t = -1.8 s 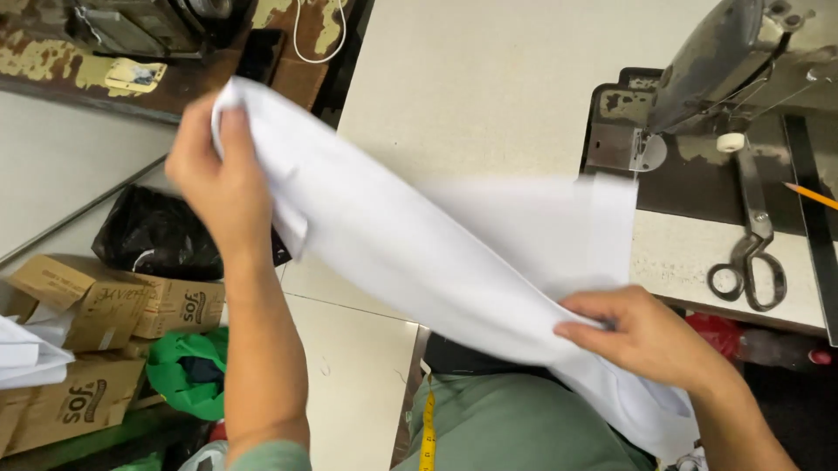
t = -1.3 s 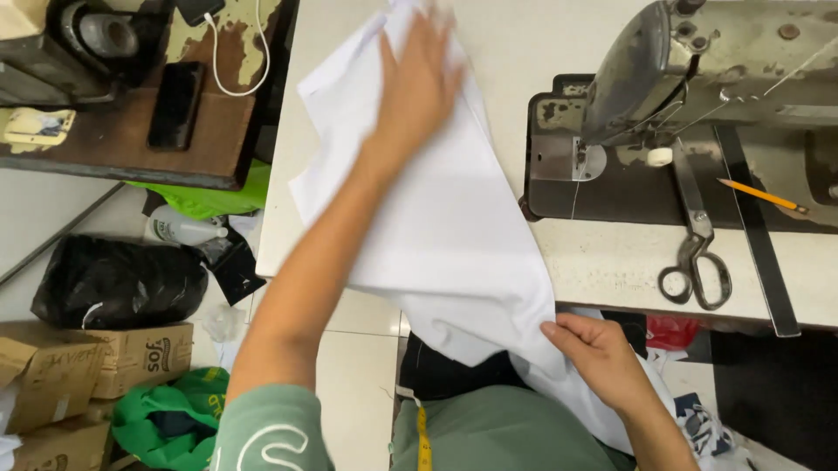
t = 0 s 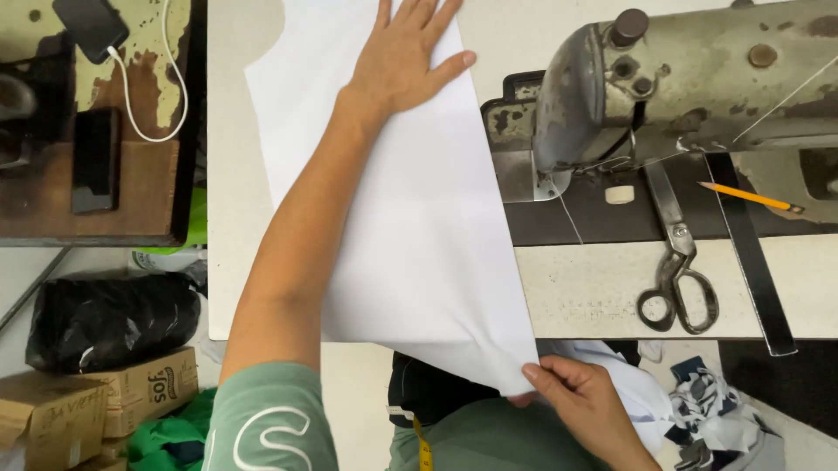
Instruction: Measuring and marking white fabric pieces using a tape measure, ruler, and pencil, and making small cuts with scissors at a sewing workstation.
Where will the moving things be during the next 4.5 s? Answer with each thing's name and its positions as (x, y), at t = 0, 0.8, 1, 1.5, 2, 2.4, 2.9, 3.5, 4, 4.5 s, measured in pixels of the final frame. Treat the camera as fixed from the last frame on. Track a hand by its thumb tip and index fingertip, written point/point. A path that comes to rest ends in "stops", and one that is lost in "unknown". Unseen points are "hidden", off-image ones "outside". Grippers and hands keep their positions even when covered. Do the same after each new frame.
yellow tape measure: (423, 447) outside outside (399, 434) (403, 406) (437, 380) (435, 391) (435, 388) (432, 394) (434, 396)
yellow pencil: (750, 196) (668, 302) (650, 325) (607, 379) (666, 397) (668, 385) (534, 386) (571, 388) (651, 322) (588, 328)
left hand: (472, 52)/outside (420, 433)/outside (385, 419)/(392, 421) (319, 373)/(327, 350) (501, 326)/(486, 341) (503, 265)/(494, 274) (497, 295)/(496, 294) (484, 299)/(478, 295) (489, 289)/(465, 307) (484, 293)/(476, 297)

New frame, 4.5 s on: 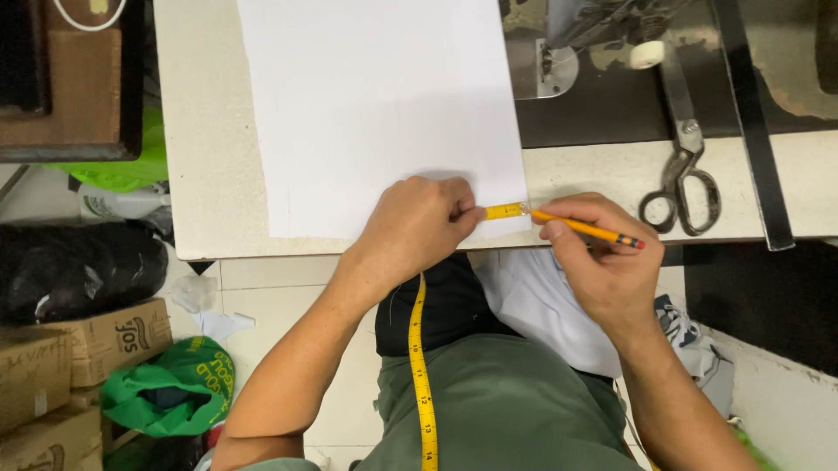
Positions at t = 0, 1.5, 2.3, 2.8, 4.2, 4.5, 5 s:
white fabric panel: (384, 92) (395, 91) (403, 102) (403, 102) (417, 125) stops
yellow tape measure: (415, 334) (379, 332) (397, 316) (397, 322) (393, 317) stops
yellow pencil: (585, 229) (535, 306) (626, 223) (556, 202) (575, 291) (607, 250) (544, 196)
left hand: (471, 212)/(462, 219) (470, 193)/(445, 209) (480, 182)/(463, 191) (472, 184)/(469, 185) (473, 179)/(453, 192) (466, 179)/(460, 186) (463, 181)/(459, 184)
right hand: (547, 222)/(544, 212) (509, 301)/(496, 295) (591, 217)/(586, 203) (525, 192)/(520, 195) (541, 284)/(532, 272) (568, 238)/(562, 230) (514, 187)/(508, 191)

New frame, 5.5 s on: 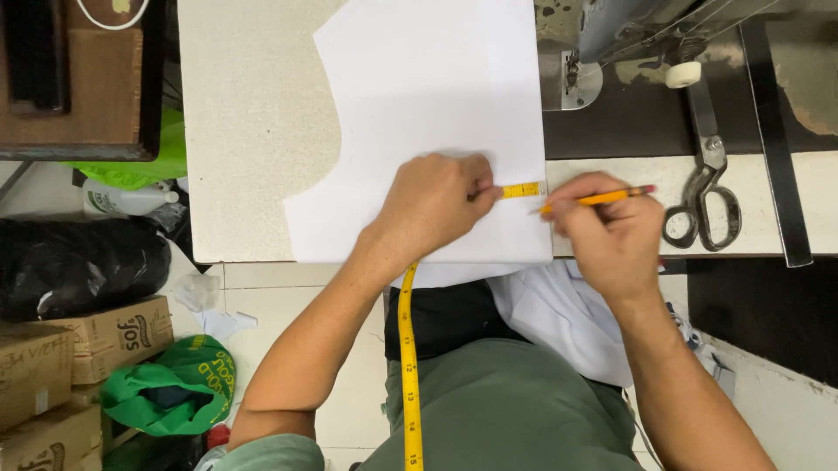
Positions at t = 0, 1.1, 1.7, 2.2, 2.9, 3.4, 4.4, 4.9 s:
white fabric panel: (439, 137) (469, 239) (462, 220) (462, 220) (462, 220) (462, 220) (429, 206) (404, 180)
yellow tape measure: (406, 327) (401, 325) (404, 337) (406, 339) (393, 302) (400, 310) (448, 365) (448, 365)
yellow pencil: (596, 200) (568, 297) (551, 216) (545, 219) (556, 216) (536, 167) hidden hidden
left hand: (488, 195)/(481, 197) (472, 201)/(465, 208) (469, 204)/(463, 208) (469, 202)/(464, 207) (460, 161)/(456, 164) (459, 160)/(455, 163) (448, 229)/(439, 190) (400, 117)/(378, 76)
right hand: (553, 200)/(542, 203) (529, 276)/(521, 266) (523, 206)/(517, 205) (518, 207)/(508, 209) (527, 206)/(520, 205) (509, 160)/(501, 159) (739, 217)/(710, 222) unknown

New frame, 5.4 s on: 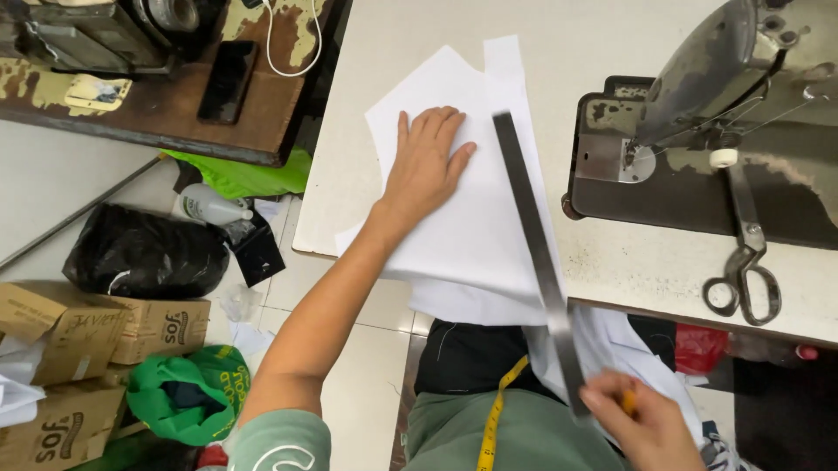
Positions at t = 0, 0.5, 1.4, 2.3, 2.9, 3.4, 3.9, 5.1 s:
white fabric panel: (465, 216) (446, 220) (453, 221) (453, 221) (439, 157) (437, 113) stops
yellow pencil: (628, 402) (544, 300) (541, 93) (516, 100) (540, 213) (530, 193) (538, 108) (540, 329)
dark metal ruler: (541, 262) (492, 181) (500, 169) (502, 166) (496, 105) (497, 187) stops
left hand: (470, 146)/(463, 119) (494, 185)/(486, 131) (507, 182)/(493, 116) (510, 187)/(496, 115) (501, 109)/(499, 43) (501, 205)/(498, 131) stops
right hand: (592, 396)/(583, 393) (543, 299)/(536, 274) (539, 95)/(534, 85) (509, 106)/(504, 91) (542, 217)/(535, 195) (528, 196)/(527, 179) (531, 104)/(526, 98) (525, 323)/(519, 303)

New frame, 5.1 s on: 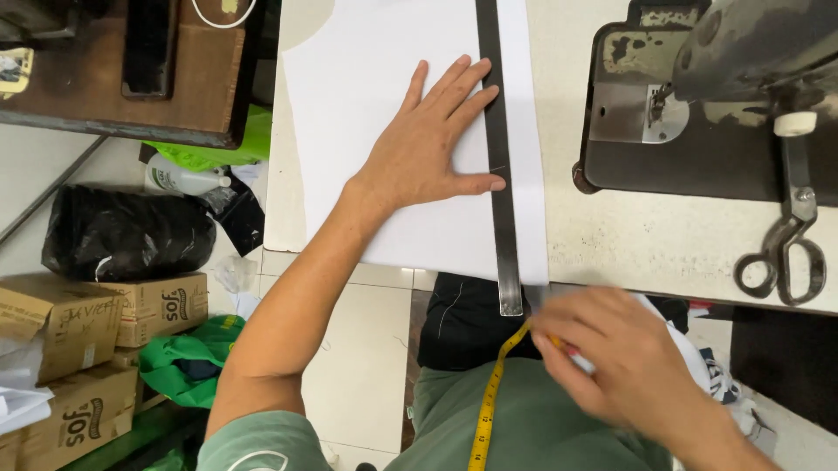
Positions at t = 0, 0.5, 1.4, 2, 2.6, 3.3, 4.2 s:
white fabric panel: (399, 118) (416, 126) (423, 83) (423, 83) (423, 83) (423, 83) (474, 101)
yellow pencil: (557, 341) (544, 212) (564, 249) (587, 136) (544, 63) (566, 290) hidden
dark metal ruler: (499, 160) (484, 68) (493, 164) (511, 171) (509, 169) (512, 168) (802, 308)
left hand: (506, 182)/(497, 83) (492, 84)/outside (499, 198)/(500, 104) (520, 201)/(514, 105) (517, 201)/(514, 104) (521, 205)/(518, 106) (488, 125)/(471, 41)
right hand: (539, 333)/(531, 312) (536, 214)/(534, 188) (554, 250)/(552, 218) (583, 128)/(567, 122) (535, 63)/(526, 48) (544, 282)/(546, 263) (834, 461)/(809, 448)

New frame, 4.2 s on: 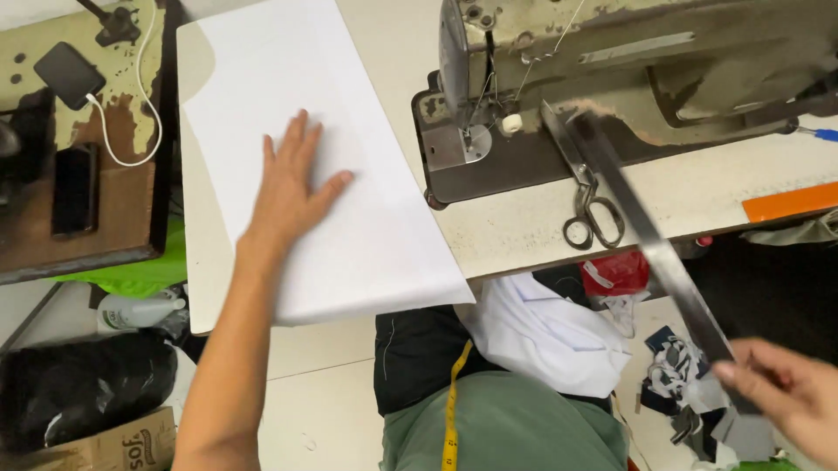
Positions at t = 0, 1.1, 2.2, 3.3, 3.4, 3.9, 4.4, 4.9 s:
white fabric panel: (321, 164) (272, 247) (202, 283) (301, 195) (293, 195) stops
dark metal ruler: (659, 255) (608, 110) stops
left hand: (349, 179)/(321, 127) (332, 205)/(322, 193) (358, 418)/(349, 356) (336, 77)/(335, 86) (327, 88)/(325, 99) (354, 50)/(356, 67) (333, 71)/(329, 77) (342, 58)/(342, 38)
right hand: (716, 368)/(700, 366) (444, 245)/(442, 221) (374, 116)/(323, 58) (385, 293)/(384, 261) (404, 303)/(401, 275) (418, 294)/(423, 262) (421, 289)/(425, 263) (419, 286)/(425, 261)

